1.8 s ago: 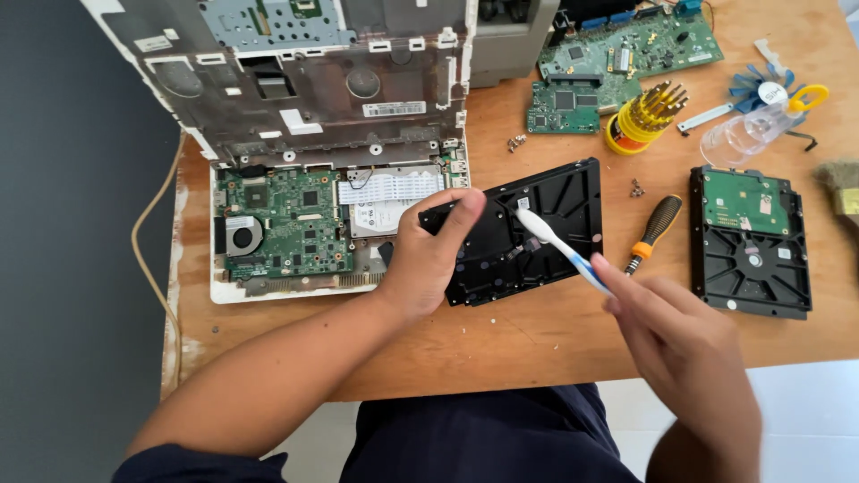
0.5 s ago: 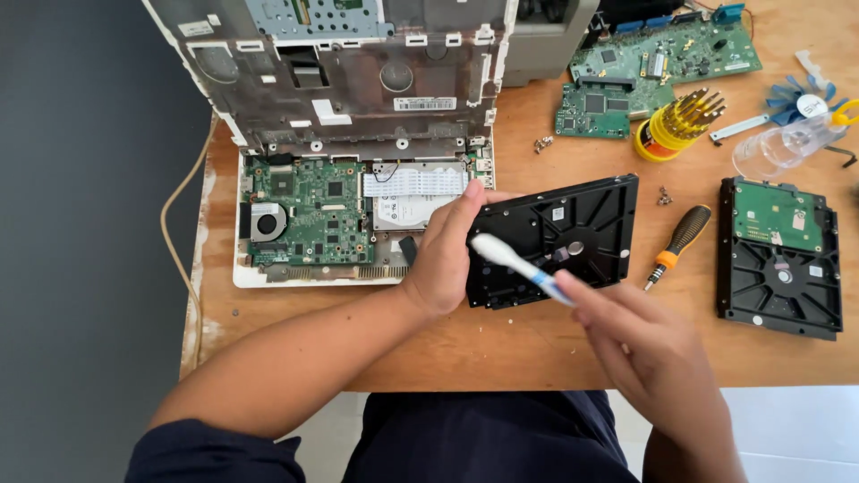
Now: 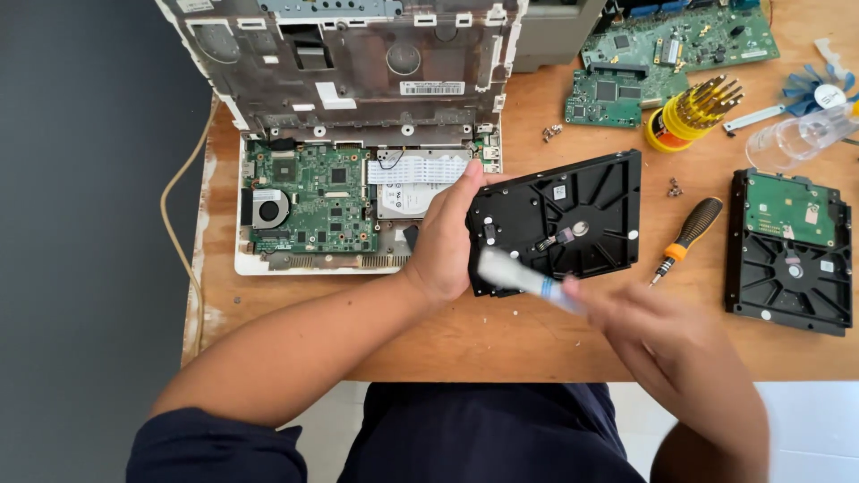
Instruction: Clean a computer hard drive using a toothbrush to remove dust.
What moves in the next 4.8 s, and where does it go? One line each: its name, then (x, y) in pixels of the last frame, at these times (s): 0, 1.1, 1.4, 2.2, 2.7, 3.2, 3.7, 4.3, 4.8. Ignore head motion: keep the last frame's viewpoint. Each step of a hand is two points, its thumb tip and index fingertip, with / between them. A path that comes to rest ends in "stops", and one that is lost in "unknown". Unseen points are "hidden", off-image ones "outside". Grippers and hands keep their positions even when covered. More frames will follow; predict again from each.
black hard drive without circuit board: (554, 223) (547, 207) stops
blue and white toothbrush: (553, 291) (590, 297) (571, 311) (621, 283) (632, 281) (628, 288) (655, 288) (650, 288) (637, 280)
left hand: (473, 165)/(520, 185) (451, 154)/(494, 172) (450, 157)/(490, 172) (448, 155)/(492, 171) stops
right hand: (605, 329)/(569, 287) (645, 339)/(618, 290) (628, 352)/(590, 306) (662, 334)/(640, 291) (678, 328)/(659, 286) (678, 343)/(657, 292) (697, 339)/(680, 293) (698, 344)/(676, 293) (680, 337)/(660, 286)

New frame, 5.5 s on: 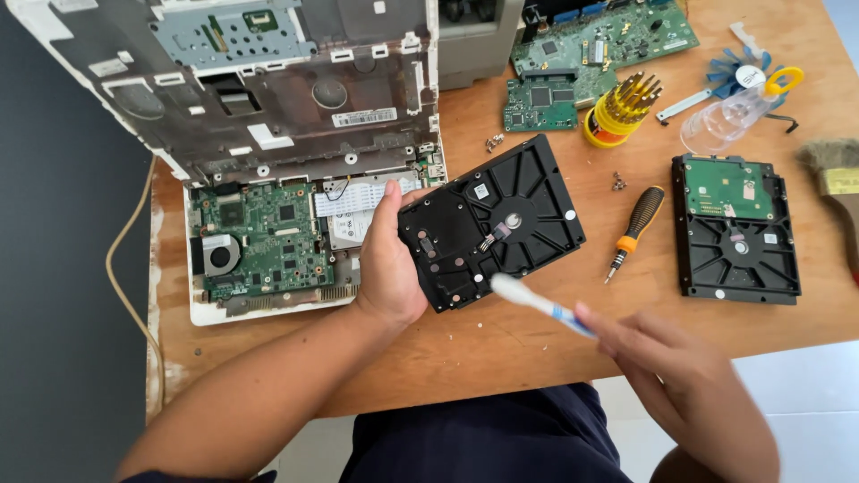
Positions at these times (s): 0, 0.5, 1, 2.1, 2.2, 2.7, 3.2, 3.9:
blue and white toothbrush: (560, 313) (579, 287) (572, 274) (644, 268) (604, 280) (585, 280) (602, 279) (602, 255)
right hand: (613, 356)/(579, 306) (624, 330)/(597, 286) (616, 316)/(596, 276) (681, 312)/(670, 268) (648, 325)/(628, 285) (629, 327)/(609, 280) (646, 325)/(625, 281) (645, 307)/(625, 263)

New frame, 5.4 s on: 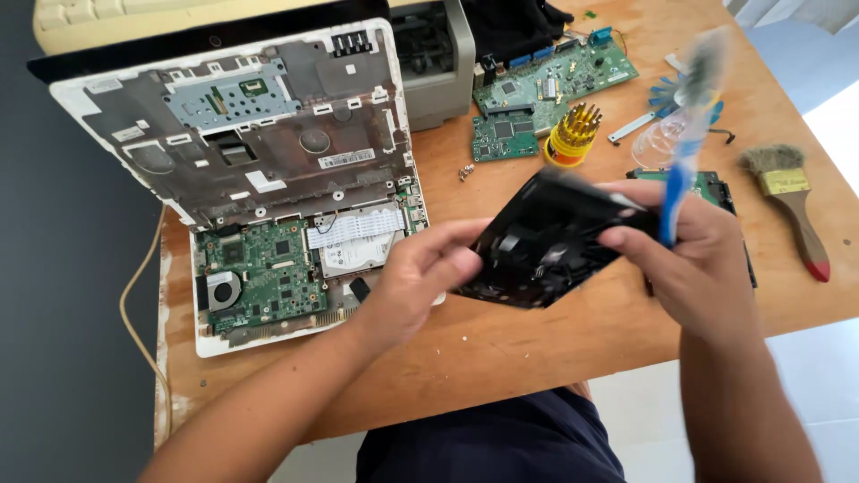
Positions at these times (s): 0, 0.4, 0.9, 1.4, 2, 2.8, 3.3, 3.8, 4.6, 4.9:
black hard drive without circuit board: (548, 241) (513, 223) (513, 241) (509, 238) (515, 243) (448, 217) (457, 239) (467, 235) (444, 194) (448, 198)
blue and white toothbrush: (685, 158) (635, 142) (610, 252) (619, 259) (560, 289) (604, 291) (545, 242) (567, 206) (508, 327) (509, 323)
left hand: (475, 259)/(495, 227) (509, 243)/(507, 204) (512, 266)/(511, 221) (506, 261)/(503, 218) (508, 266)/(509, 227) (399, 167)/(422, 177) (417, 176)/(446, 205) (419, 179)/(443, 195) (371, 180)/(393, 173) (374, 184)/(396, 176)
right hand: (604, 232)/(603, 193) (645, 219)/(637, 150) (656, 311)/(632, 270) (656, 306)/(645, 275) (603, 328)/(581, 302) (631, 333)/(618, 287) (574, 287)/(560, 243) (593, 252)/(584, 208) (551, 361)/(526, 330) (560, 355)/(527, 330)

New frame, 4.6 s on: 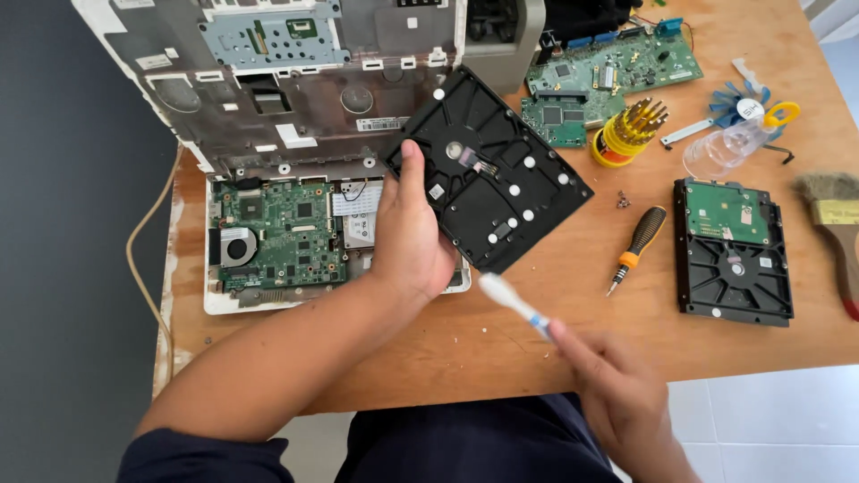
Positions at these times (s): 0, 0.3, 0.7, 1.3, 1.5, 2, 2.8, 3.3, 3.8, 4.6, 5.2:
black hard drive without circuit board: (486, 170) (490, 175) (486, 177) (494, 192) (494, 194) (495, 192) (598, 233) (563, 200) (538, 179) (567, 195) (566, 193)
blue and white toothbrush: (537, 321) (538, 317) (553, 318) (568, 306) (585, 286) (588, 292) (762, 215) (690, 243) (597, 282) (563, 310) (609, 285)
left hand: (409, 146)/(430, 142) (412, 152)/(432, 145) (413, 155)/(431, 147) (432, 164)/(441, 146) (433, 164)/(442, 149) (436, 165)/(445, 150) (447, 167)/(519, 189) (494, 182)/(514, 173) (452, 165)/(483, 174) (469, 172)/(496, 176) (471, 175)/(493, 178)
right hand: (580, 361)/(557, 326) (590, 355)/(558, 326) (602, 351)/(569, 331) (610, 353)/(587, 313) (618, 329)/(605, 293) (612, 332)/(608, 299) (696, 265)/(692, 238) (691, 298)/(709, 244) (621, 331)/(616, 286) (585, 341)/(577, 313) (628, 314)/(608, 308)

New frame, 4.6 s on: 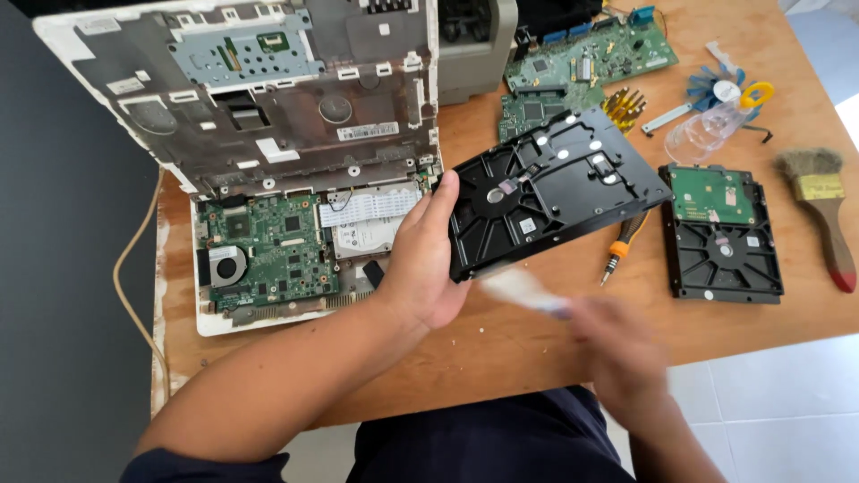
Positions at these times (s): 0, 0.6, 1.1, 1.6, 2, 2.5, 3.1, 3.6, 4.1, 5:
black hard drive without circuit board: (550, 193) (549, 191) (547, 189) (517, 182) (529, 209) (541, 200) (599, 263) (542, 240) (447, 134) (464, 144)
blue and white toothbrush: (553, 307) (597, 280) (519, 305) (607, 282) (524, 255) (526, 257) (569, 304) (518, 282) (439, 181) (549, 117)
left hand: (452, 175)/(479, 178) (454, 178)/(476, 179) (452, 172)/(457, 177) (425, 172)/(408, 169) (514, 220)/(469, 181) (509, 212)/(474, 179) (564, 281)/(528, 217) (510, 248)/(467, 192) (417, 137)/(371, 104) (383, 123)/(398, 112)
right hand: (577, 337)/(567, 310) (617, 308)/(597, 303) (569, 327)/(537, 302) (622, 310)/(615, 281) (565, 298)/(562, 276) (694, 412)/(703, 402) (679, 357)/(686, 343) (695, 337)/(697, 319) unknown

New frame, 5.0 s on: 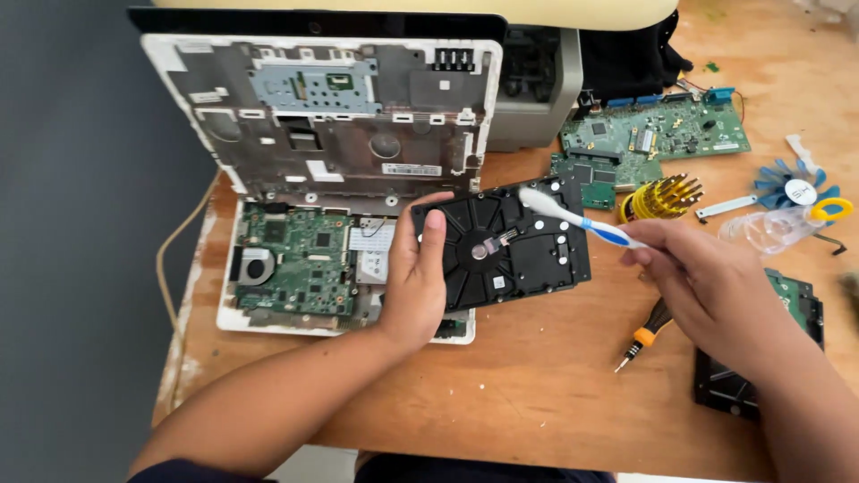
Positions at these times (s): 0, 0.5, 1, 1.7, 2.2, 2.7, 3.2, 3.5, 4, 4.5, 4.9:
black hard drive without circuit board: (505, 243) (500, 235) (503, 239) (513, 248) (519, 257) (522, 259) (518, 255) (514, 256) (510, 252) stops
blue and white toothbrush: (595, 228) (589, 272) (606, 222) (566, 258) (559, 264) (598, 238) (583, 254) (604, 241) (599, 240) (602, 239) (623, 229)
left hand: (431, 213)/(449, 198) (427, 205)/(446, 194) (440, 213)/(456, 196) (438, 221)/(454, 246) (448, 229)/(483, 215) (507, 263)/(489, 220) (505, 256)/(481, 218) (502, 251)/(480, 219) (497, 247)/(476, 224) stops
right hand: (650, 256)/(627, 233) (656, 281)/(623, 258) (651, 255)/(628, 216) (625, 278)/(591, 247) (619, 281)/(584, 252) (662, 268)/(618, 234) (646, 281)/(610, 243) (656, 277)/(624, 236) (660, 270)/(624, 236) (672, 267)/(632, 229) (679, 256)/(645, 220)

